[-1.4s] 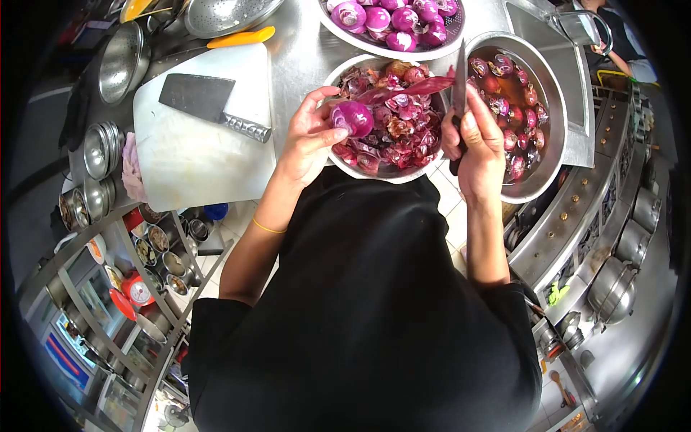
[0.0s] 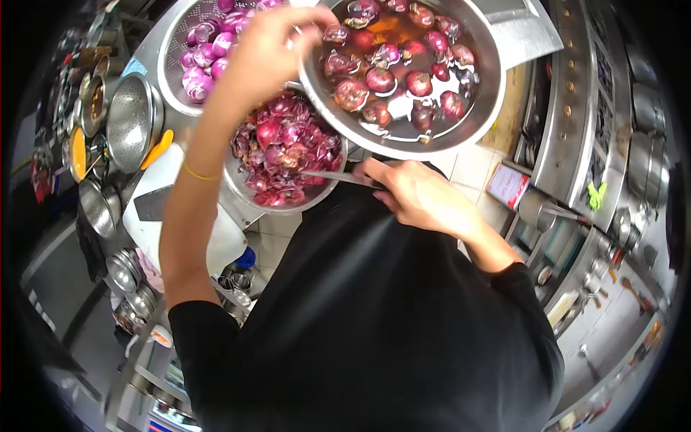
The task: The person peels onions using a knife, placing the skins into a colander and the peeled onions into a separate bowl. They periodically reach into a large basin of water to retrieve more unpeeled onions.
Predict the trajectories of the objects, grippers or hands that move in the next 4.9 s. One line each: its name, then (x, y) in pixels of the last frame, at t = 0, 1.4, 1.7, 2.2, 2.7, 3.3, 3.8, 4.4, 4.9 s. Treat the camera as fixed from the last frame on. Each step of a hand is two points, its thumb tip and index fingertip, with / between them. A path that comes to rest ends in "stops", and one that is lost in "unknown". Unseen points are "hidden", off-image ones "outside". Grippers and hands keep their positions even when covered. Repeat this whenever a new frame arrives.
small paring knife: (348, 178) (463, 75) (299, 173) (239, 228) (230, 207) (245, 159) (239, 152) (229, 151) (233, 140)
red onion: hidden (376, 77) (259, 177) (228, 235) (224, 219) (243, 172) (223, 177) (220, 179) (214, 182)
left hand: (318, 31)/(330, 19) (397, 83)/(372, 51) (252, 185)/(238, 150) (232, 237)/(216, 218) (232, 221)/(205, 203) (247, 169)/(221, 156) (208, 184)/(209, 151) (206, 194)/(202, 164) (213, 192)/(201, 159)
right hand: (382, 190)/(370, 168) (486, 100)/(477, 77) (328, 186)/(318, 166) (259, 239)/(253, 226) (250, 225)/(241, 201) (270, 164)/(258, 153) (258, 151)/(236, 151) (251, 149)/(227, 152) (253, 132)/(229, 141)

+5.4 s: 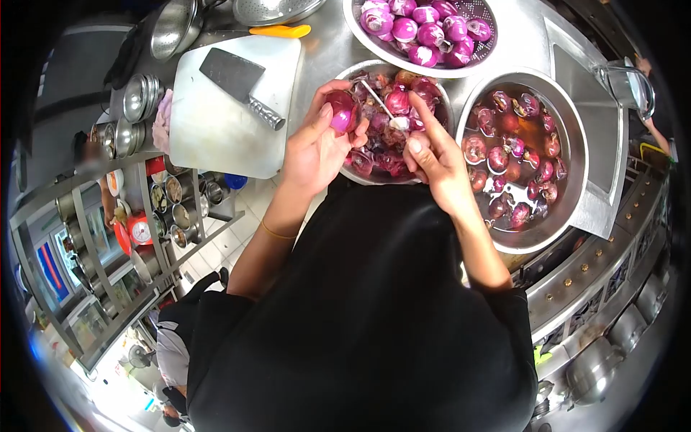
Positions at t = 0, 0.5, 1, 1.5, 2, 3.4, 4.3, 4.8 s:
small paring knife: (385, 109) (368, 128) (386, 117) (382, 109) (394, 106) (394, 125) (379, 121) (427, 126)
red onion: (341, 112) (352, 118) (370, 121) (361, 110) (374, 125) (374, 109) (377, 119) (378, 125)
left hand: (327, 101)/(347, 82) (343, 114)/(345, 88) (359, 109)/(375, 96) (342, 95)/(363, 79) (353, 111)/(368, 96) (344, 99)/(386, 100) (348, 109)/(389, 107) (350, 124)/(389, 97)
right hand: (408, 139)/(414, 95) (385, 154)/(381, 117) (399, 139)/(390, 106) (400, 139)/(386, 107) (409, 134)/(393, 108) (412, 140)/(417, 106) (414, 149)/(400, 115) (444, 143)/(432, 90)

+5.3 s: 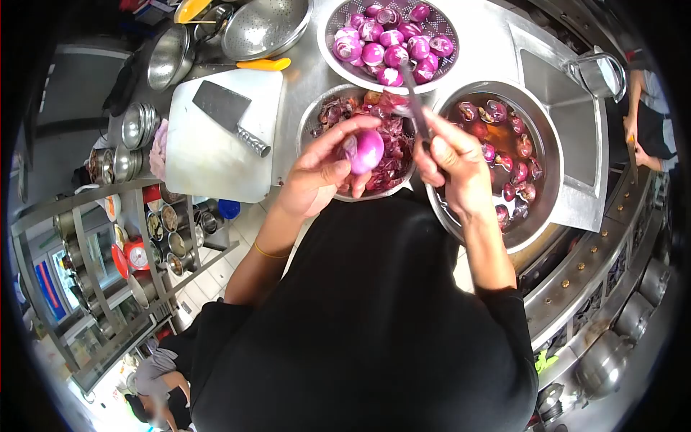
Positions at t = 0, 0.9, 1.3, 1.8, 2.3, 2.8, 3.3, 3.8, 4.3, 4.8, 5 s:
small paring knife: (417, 111) (367, 141) (393, 121) (369, 129) (408, 115) (365, 139) (353, 130) (418, 90) (386, 136) (368, 172) (366, 182)
red onion: (363, 149) (332, 118) (343, 122) (348, 126) (345, 128) (338, 121) (342, 124) (349, 130) (353, 134) (349, 58) (361, 43)
left hand: (348, 162)/(373, 120) (331, 124)/(318, 95) (343, 130)/(328, 102) (348, 132)/(340, 100) (327, 130)/(334, 101) (329, 124)/(324, 99) (340, 127)/(327, 104) (345, 138)/(338, 100) (360, 143)/(342, 90) (353, 61)/(347, 41) (377, 51)/(378, 34)
right hand: (431, 136)/(408, 107) (389, 157)/(385, 111) (402, 145)/(400, 106) (398, 152)/(380, 120) (421, 138)/(413, 110) (388, 155)/(380, 112) (380, 150)/(365, 113) (427, 120)/(420, 94) (410, 152)/(386, 114) (391, 179)/(391, 137) (390, 188)/(387, 152)

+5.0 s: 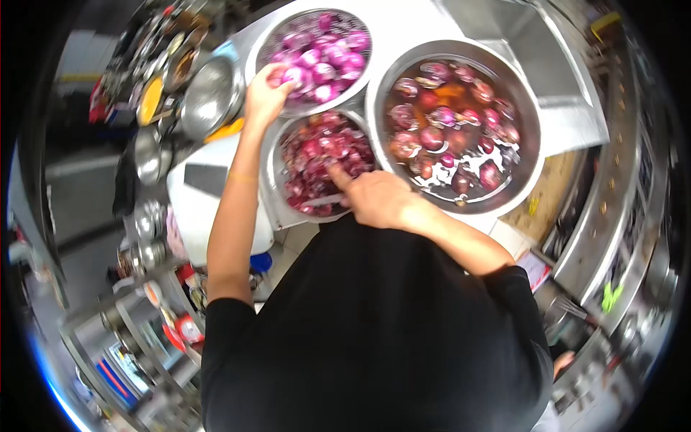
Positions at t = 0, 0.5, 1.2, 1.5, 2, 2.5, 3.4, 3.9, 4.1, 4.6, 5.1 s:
small paring knife: (329, 200) (334, 210) hidden hidden hidden (385, 158) (305, 172) (309, 173) (310, 162) (301, 151) (294, 160)
red onion: (285, 79) (301, 96) stops
dark red onion: hidden hidden (485, 63) (490, 75) (471, 95) (333, 98) (285, 172) (291, 175) (293, 174) (286, 167) (270, 174)
left hand: (295, 81)/(289, 66) (447, 85)/(453, 57) (473, 68)/(492, 48) (481, 87)/(492, 71) (474, 102)/(473, 91) (319, 83)/(344, 81) (280, 175)/(273, 152) (281, 177)/(283, 152) (308, 179)/(278, 152) (289, 176)/(270, 150) (272, 178)/(262, 155)
right hand: (353, 197)/(339, 165) (367, 217)/(345, 177) (363, 220)/(344, 180) (346, 218)/(333, 189) (356, 228)/(333, 197) (409, 180)/(407, 145) (318, 181)/(309, 159) (324, 187)/(313, 161) (322, 177)/(311, 151) (317, 160)/(300, 150) (307, 163)/(292, 157)

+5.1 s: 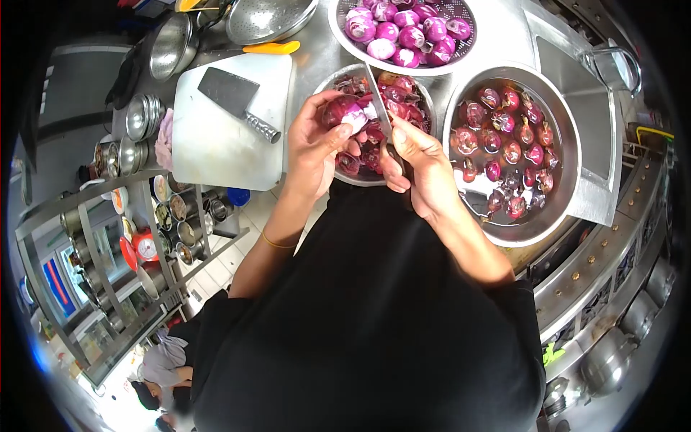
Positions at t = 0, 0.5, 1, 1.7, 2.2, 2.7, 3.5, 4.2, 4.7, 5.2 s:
small paring knife: (382, 113) (405, 108) (413, 103) (375, 126) (366, 138) (364, 134) (366, 131) (364, 108) (375, 104) (407, 92)
left hand: (349, 121)/(340, 90) (330, 115)/(348, 87) (326, 116)/(341, 88) (318, 95)/(337, 88) (348, 107)/(356, 89) (343, 134)/(351, 96) (335, 118)/(333, 90) (368, 131)/(338, 95) (324, 113)/(347, 88) (321, 119)/(334, 89)
right hand: (400, 125)/(377, 108) (418, 125)/(399, 102) (423, 117)/(409, 98) (390, 146)/(398, 104) (385, 152)/(383, 105) (379, 156)/(366, 119) (385, 147)/(382, 102) (379, 127)/(372, 100) (391, 120)/(377, 97) (418, 101)/(404, 83)

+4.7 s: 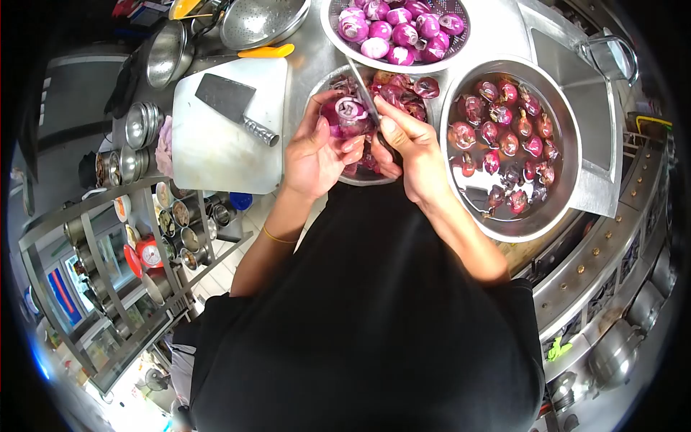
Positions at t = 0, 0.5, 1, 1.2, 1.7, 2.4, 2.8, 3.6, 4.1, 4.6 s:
small paring knife: (368, 103) (400, 90) (349, 137) (351, 134) (391, 96) (372, 105) (365, 108) (397, 98) (362, 133) (360, 135)
dark red onion: (348, 116) (329, 119) (333, 121) (337, 124) (350, 128) (338, 124) (337, 122) (342, 118) (332, 120) (333, 122)
left hand: (317, 114)/(339, 88) (315, 120)/(327, 90) (305, 117)/(339, 97) (305, 118)/(342, 98) (338, 138)/(351, 99) (361, 141)/(347, 93) (359, 142)/(341, 92) (359, 140)/(342, 91) (352, 138)/(333, 90) (353, 141)/(336, 91)
right hand: (385, 118)/(370, 96) (412, 98)/(397, 80) (370, 149)/(368, 95) (373, 147)/(364, 101) (403, 112)/(390, 89) (391, 130)/(376, 104) (388, 129)/(374, 106) (408, 116)/(404, 86) (385, 145)/(374, 99) (384, 147)/(367, 110)

